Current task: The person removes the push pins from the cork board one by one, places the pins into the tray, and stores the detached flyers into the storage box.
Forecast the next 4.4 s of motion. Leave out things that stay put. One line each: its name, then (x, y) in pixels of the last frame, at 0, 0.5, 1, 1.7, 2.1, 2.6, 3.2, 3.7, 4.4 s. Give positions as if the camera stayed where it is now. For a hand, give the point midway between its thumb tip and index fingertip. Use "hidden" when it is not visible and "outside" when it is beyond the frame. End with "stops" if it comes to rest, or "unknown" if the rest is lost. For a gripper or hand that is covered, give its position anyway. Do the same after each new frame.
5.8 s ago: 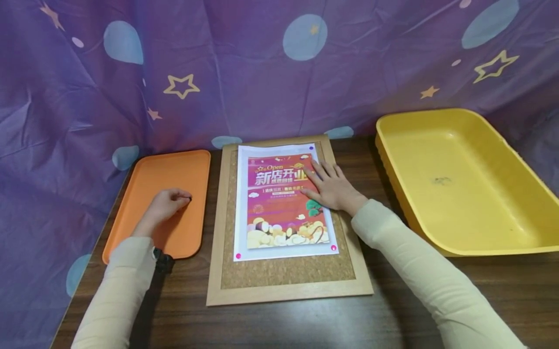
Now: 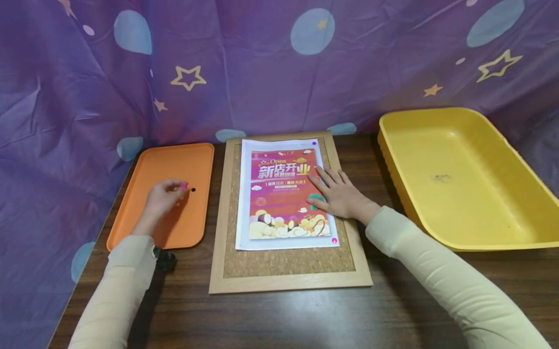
left hand: (197, 185) (201, 191) (202, 192) (201, 188) (205, 179) (228, 171) (252, 165) (254, 170) (255, 171)

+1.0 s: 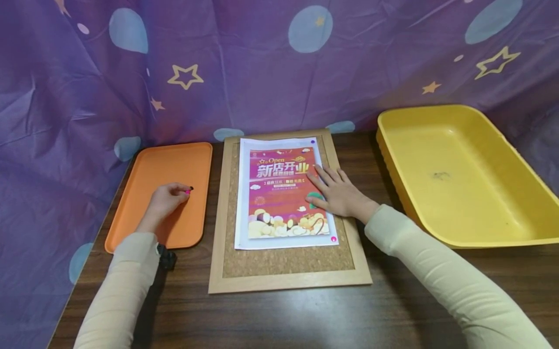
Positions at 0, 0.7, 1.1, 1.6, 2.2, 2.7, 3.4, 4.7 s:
left hand: (200, 192) (199, 187) (204, 179) (226, 171) (251, 164) (253, 169) (254, 170) (258, 171)

